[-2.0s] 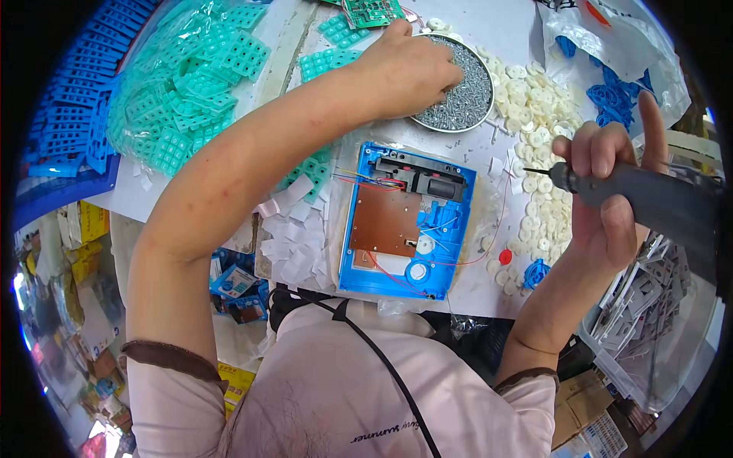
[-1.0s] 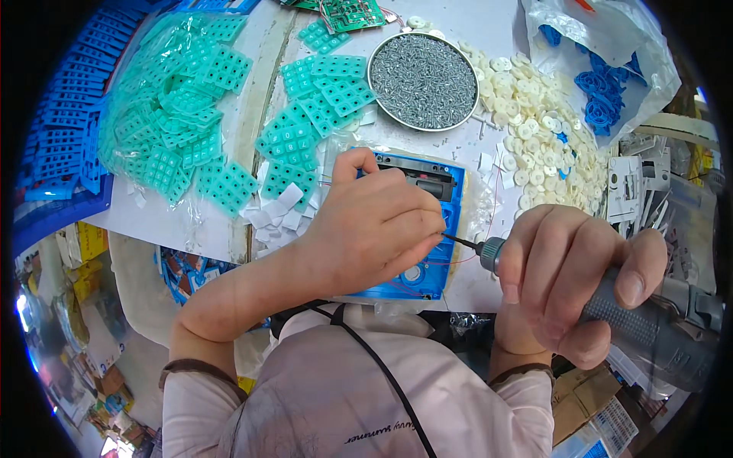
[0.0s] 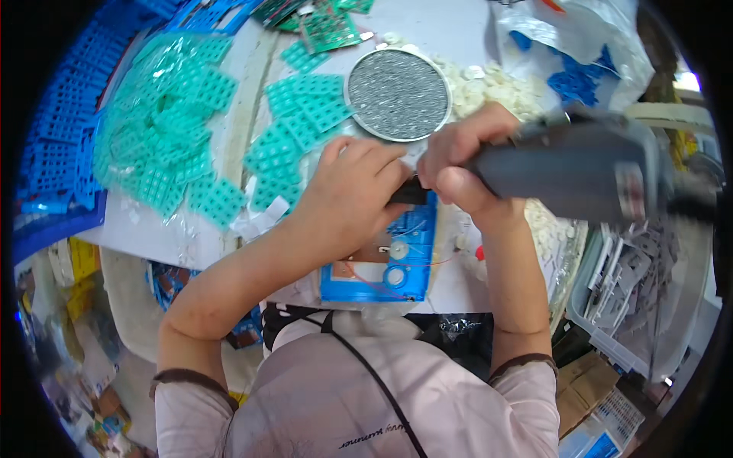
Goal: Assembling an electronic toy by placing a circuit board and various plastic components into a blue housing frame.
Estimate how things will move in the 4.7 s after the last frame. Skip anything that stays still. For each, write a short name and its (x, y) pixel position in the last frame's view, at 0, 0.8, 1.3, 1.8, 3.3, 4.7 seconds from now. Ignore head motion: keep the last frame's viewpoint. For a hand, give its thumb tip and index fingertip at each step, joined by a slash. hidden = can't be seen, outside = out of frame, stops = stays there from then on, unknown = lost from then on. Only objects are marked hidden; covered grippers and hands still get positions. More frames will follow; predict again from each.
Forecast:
gray electric screwdriver: (550, 169) (605, 263) stops
small round blue plastic part: hidden hidden (593, 135) (425, 284) (399, 247) (399, 247)
left hand: (399, 209)/(406, 184) (215, 301)/(212, 261) (418, 310)/(433, 291) (420, 311)/(406, 303) (250, 121)/(255, 103) (320, 262)/(340, 222)
right hand: (443, 174)/(469, 137) (572, 115)/(579, 99) (583, 138)/(591, 127) (432, 284)/(439, 262) (415, 281)/(418, 259) (512, 306)/(506, 263)

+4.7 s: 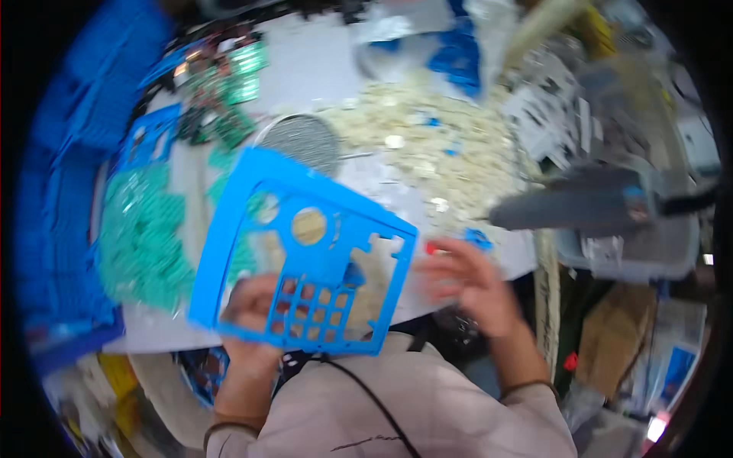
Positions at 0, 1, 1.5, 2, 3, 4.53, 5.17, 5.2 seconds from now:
blue housing frame with keypad grid: (307, 252) (316, 253) (310, 255) (286, 320) (293, 233) (289, 245) stops
white printed faceplate: hidden hidden (451, 282) (291, 333) (284, 261) (274, 278) stops
left hand: (272, 307)/(288, 273) (294, 289)/(275, 229) (291, 280)/(279, 237) (252, 277)/(299, 257) (249, 275)/(234, 238) (245, 287)/(234, 254) (237, 284)/(223, 255) (236, 284)/(222, 255)
right hand: (462, 286)/(445, 249) (557, 138)/(572, 122) (505, 287)/(517, 270) (350, 384)/(326, 372) (333, 258)/(325, 218) (317, 303)/(313, 237) (314, 297)/(313, 238) (315, 297)/(313, 237)

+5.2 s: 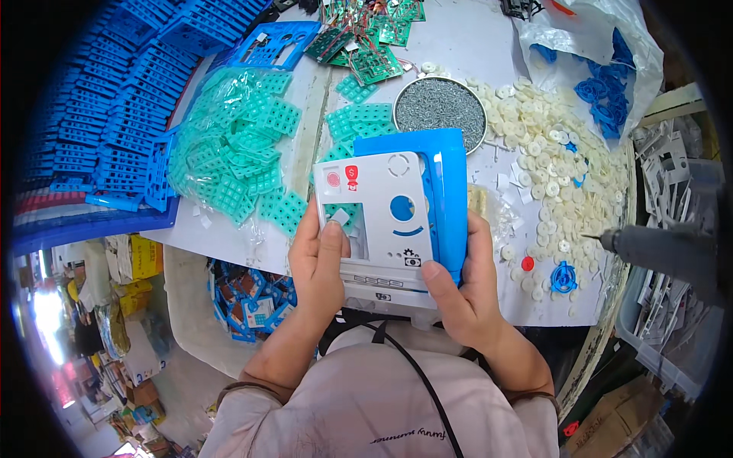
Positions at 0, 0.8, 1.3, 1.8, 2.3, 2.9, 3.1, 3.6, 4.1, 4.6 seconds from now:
blue housing frame with keypad grid: (410, 206) (408, 200) (398, 207) (395, 211) (386, 228) (433, 211) (439, 222) (447, 224) (440, 183) (443, 238)
white printed faceplate: (376, 229) (378, 226) (392, 222) (385, 221) (377, 242) (424, 224) (430, 236) (435, 254) (426, 222) (428, 269)
left hand: (332, 220)/(324, 185) (337, 224)/(328, 185) (322, 212)/(336, 182) (318, 201)/(328, 177) (305, 182)/(329, 185) (348, 218)/(365, 244) (350, 222)/(369, 241) (295, 189)/(377, 168) (384, 210)/(379, 150) (392, 260)/(408, 208)
right hand: (426, 267)/(442, 206) (428, 262)/(436, 202) (438, 251)/(440, 196) (426, 295)/(431, 214) (425, 298)/(434, 230) (464, 266)/(472, 226) (459, 281)/(470, 240) (480, 279)/(488, 241) (509, 223)/(506, 180) (468, 278)/(480, 227)

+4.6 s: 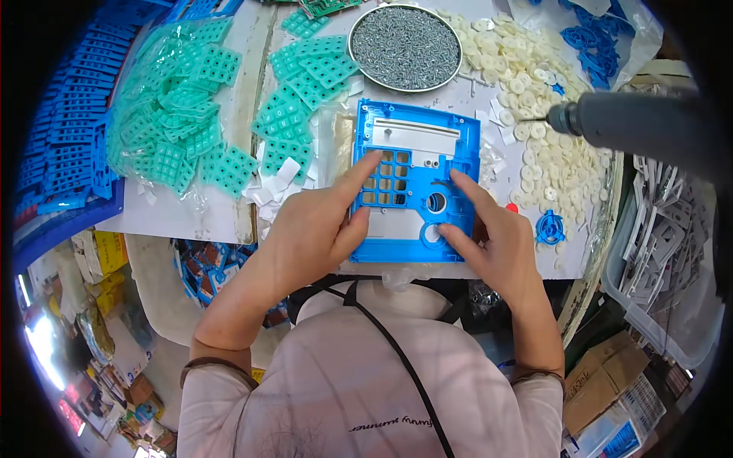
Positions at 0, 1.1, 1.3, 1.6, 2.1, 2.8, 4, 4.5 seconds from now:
gray electric screwdriver: (641, 128) (641, 128) (641, 128) (641, 128) (641, 128) (641, 128) (616, 98) (585, 288)
blue housing frame with keypad grid: (415, 183) (398, 189) stops
white printed faceplate: (399, 222) (384, 227) (392, 144) stops
small white plastic gear: hidden hidden hidden hidden (521, 186) (422, 208) stops
left hand: (356, 213)/(371, 151) (348, 237)/(372, 199) (346, 227)/(366, 194) (360, 121)/(368, 97) (383, 196)/(377, 187) (395, 229)/(403, 208) (407, 52)/(389, 56) (409, 234)/(416, 227)
right hand: (445, 229)/(458, 170) (444, 227)/(443, 185) (447, 226)/(445, 187) (509, 132)/(510, 116) (499, 191)/(490, 174) (432, 208)/(444, 211) (648, 77)/(608, 33) (549, 349)/(586, 267)

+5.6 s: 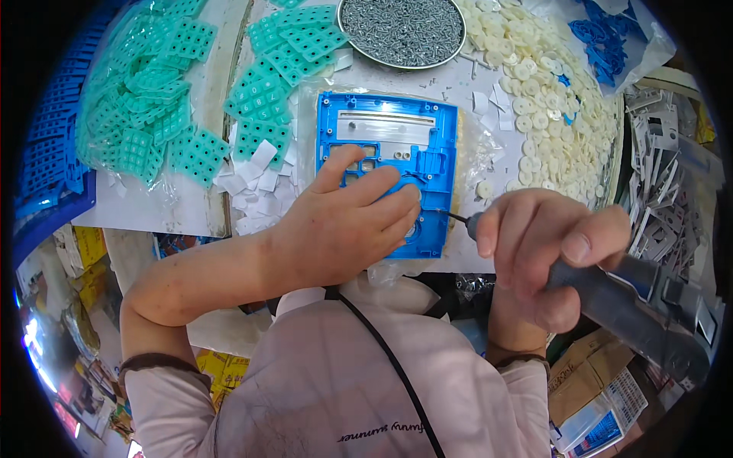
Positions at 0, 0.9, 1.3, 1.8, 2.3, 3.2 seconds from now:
gray electric screwdriver: (601, 295) (638, 250) (666, 197) (686, 212) stops
green rubber keypad: (257, 92) (257, 92) (260, 88) (285, 110) (358, 179) (351, 176)
left hand: (389, 240)/(411, 209) (352, 206)/(365, 183) (258, 93)/(247, 76) (275, 141)/(261, 113) (320, 225)/(329, 206) (313, 8)/outside
right hand: (549, 328)/(576, 240) (587, 290)/(611, 184) (635, 180)/(639, 117) (563, 192)/(531, 121) (366, 185)/(355, 151) (351, 265)/(349, 172)

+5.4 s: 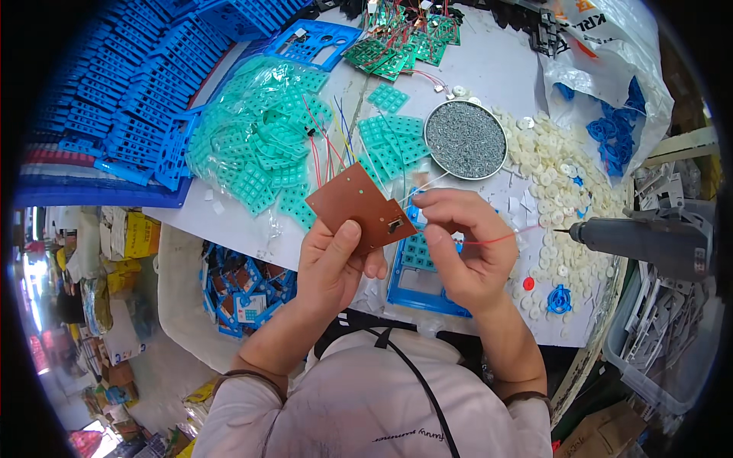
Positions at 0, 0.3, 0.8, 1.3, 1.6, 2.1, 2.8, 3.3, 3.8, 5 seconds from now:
brown and green circuit board with wires: (359, 210) (361, 216) (359, 212) (365, 220) (406, 290) (433, 324) (433, 253) (431, 247) stops
left hand: (344, 222)/(366, 202) (348, 230)/(368, 201) (337, 220)/(364, 201) (350, 231)/(376, 202) (391, 300)/(409, 291) (419, 335)/(438, 326) (391, 348)/(403, 276) (394, 316)/(404, 271) (408, 273)/(416, 247) (414, 272)/(413, 266)
right hand: (425, 232)/(424, 213) (419, 233)/(418, 197) (428, 234)/(452, 198) (472, 280)/(502, 250) (540, 351)/(573, 315) (454, 351)/(453, 336) (445, 244)/(451, 240) (442, 236)/(452, 220) (417, 314)/(428, 262) (440, 316)/(449, 265)

